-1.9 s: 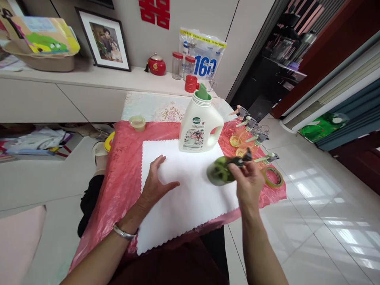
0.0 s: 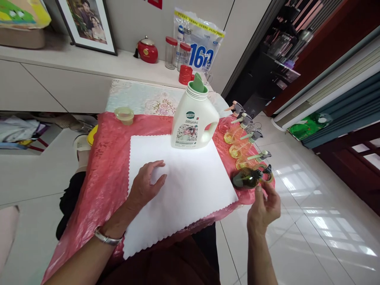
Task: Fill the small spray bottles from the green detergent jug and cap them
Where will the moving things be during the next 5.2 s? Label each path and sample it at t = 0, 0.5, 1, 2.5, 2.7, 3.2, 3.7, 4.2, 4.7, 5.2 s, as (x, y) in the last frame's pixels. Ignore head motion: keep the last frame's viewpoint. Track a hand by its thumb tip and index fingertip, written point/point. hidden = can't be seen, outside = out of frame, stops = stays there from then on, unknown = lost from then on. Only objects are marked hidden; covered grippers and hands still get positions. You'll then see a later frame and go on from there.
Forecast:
left hand: (163, 174)/(162, 163) (160, 171)/(161, 175) (157, 171)/(147, 185) (153, 173)/(160, 156) (153, 173)/(161, 155) (153, 174)/(159, 155) (153, 173)/(160, 155) (152, 174)/(159, 155) (143, 177)/(151, 155) (141, 180)/(151, 156)
right hand: (258, 186)/(263, 183) (180, 176)/(177, 182) (180, 173)/(178, 184) (175, 175)/(178, 156) (175, 175)/(178, 156) (176, 176)/(180, 156) (177, 176)/(181, 155) (180, 174)/(186, 153) (189, 175)/(199, 153) (190, 176)/(199, 154)

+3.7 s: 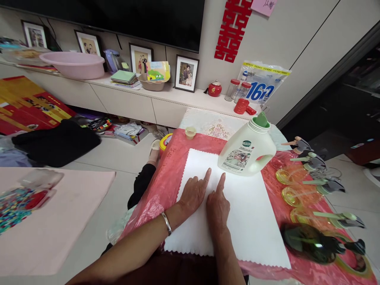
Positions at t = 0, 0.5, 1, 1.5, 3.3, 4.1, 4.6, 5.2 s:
dark green round bottle: (308, 242) (308, 242) (308, 242) (308, 242) (293, 233) (234, 225) (231, 220) (229, 214)
black pump head with tube: (355, 247) (355, 247) (355, 247) (355, 247) (330, 226) (252, 202) (245, 205) (240, 197)
left hand: (198, 184)/(209, 170) (198, 184)/(209, 170) (200, 184)/(216, 168) (199, 185)/(218, 169) (221, 199)/(214, 175) (259, 230)/(253, 186) (251, 225)/(256, 204) (236, 212)/(246, 206)
right hand: (216, 196)/(225, 177) (221, 195)/(232, 176) (237, 198)/(253, 181) (238, 199)/(253, 181) (276, 233)/(329, 230) (231, 242)/(246, 195) (230, 239)/(240, 191) (222, 223)/(244, 189)

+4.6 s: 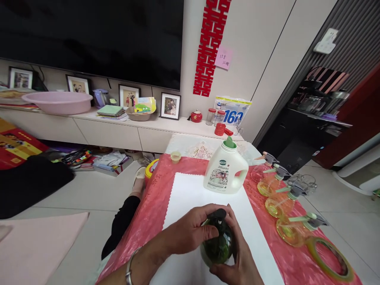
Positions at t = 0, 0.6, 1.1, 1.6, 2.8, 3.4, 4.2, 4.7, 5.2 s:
dark green round bottle: (217, 241) (214, 234) (206, 235) (241, 215) (246, 140) (246, 137) (248, 135) (249, 133) (249, 129)
black pump head with tube: (218, 217) (214, 211) (190, 180) (172, 170) (176, 172) stops
left hand: (226, 235)/(232, 217) (216, 228)/(225, 221) (202, 193)/(196, 184) (181, 172)/(178, 175) (185, 178)/(183, 179) stops
right hand: (217, 263)/(223, 208) (209, 246)/(227, 205) (203, 249)/(222, 210) (236, 222)/(260, 196) (254, 149)/(246, 130) (256, 145)/(243, 128) (259, 141)/(244, 127) (259, 139)/(242, 127) (258, 136)/(241, 127)

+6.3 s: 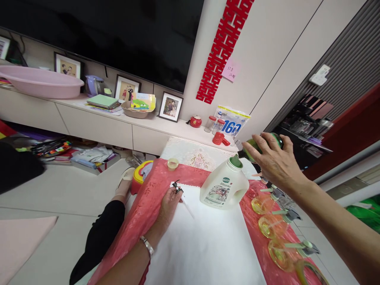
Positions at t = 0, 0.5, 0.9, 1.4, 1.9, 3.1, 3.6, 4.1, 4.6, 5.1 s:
dark green round bottle: (261, 147) (260, 146) (260, 145) (259, 145) (259, 145) (213, 253) (204, 260) (199, 269) (200, 274) (199, 278)
black pump head with tube: (176, 187) (177, 187) (177, 187) (177, 187) (176, 187) (167, 205) (173, 222) (181, 233) (186, 237) (186, 240)
left hand: (182, 191)/(180, 193) (182, 191)/(180, 192) (182, 191)/(180, 191) (182, 191)/(180, 191) (182, 191)/(180, 192) (173, 210)/(169, 209) (181, 235)/(175, 225) (186, 248)/(183, 231) (190, 257)/(190, 238) (191, 259)/(191, 239)
right hand: (261, 154)/(245, 144) (258, 152)/(244, 144) (256, 151)/(244, 144) (255, 151)/(243, 145) (256, 150)/(242, 145) (215, 269)/(216, 233) (206, 277)/(208, 237) (197, 283)/(206, 239) outside/(206, 243) outside/(205, 244)

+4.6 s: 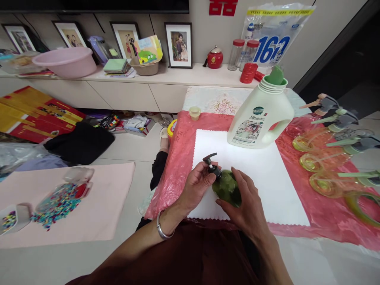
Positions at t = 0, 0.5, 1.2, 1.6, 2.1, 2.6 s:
right hand: (223, 194)/(232, 168) (220, 196)/(232, 169) (219, 197)/(232, 170) stops

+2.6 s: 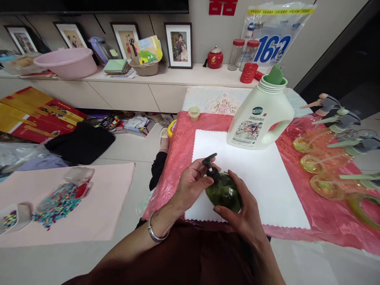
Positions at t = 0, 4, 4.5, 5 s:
dark green round bottle: (224, 194) (211, 109) stops
black pump head with tube: (210, 165) (214, 91) stops
clear yellow spray bottle: (329, 186) (301, 192) (221, 235) (221, 228)
gray and green spray trigger head: (370, 179) (362, 189) (243, 220) (237, 209)
left hand: (216, 179)/(214, 161) (220, 179)/(226, 172) (238, 230)/(254, 218) (227, 255)/(232, 212)
right hand: (216, 202)/(228, 172) (286, 197)/(298, 185) (224, 222)/(220, 205) (221, 239)/(220, 200)

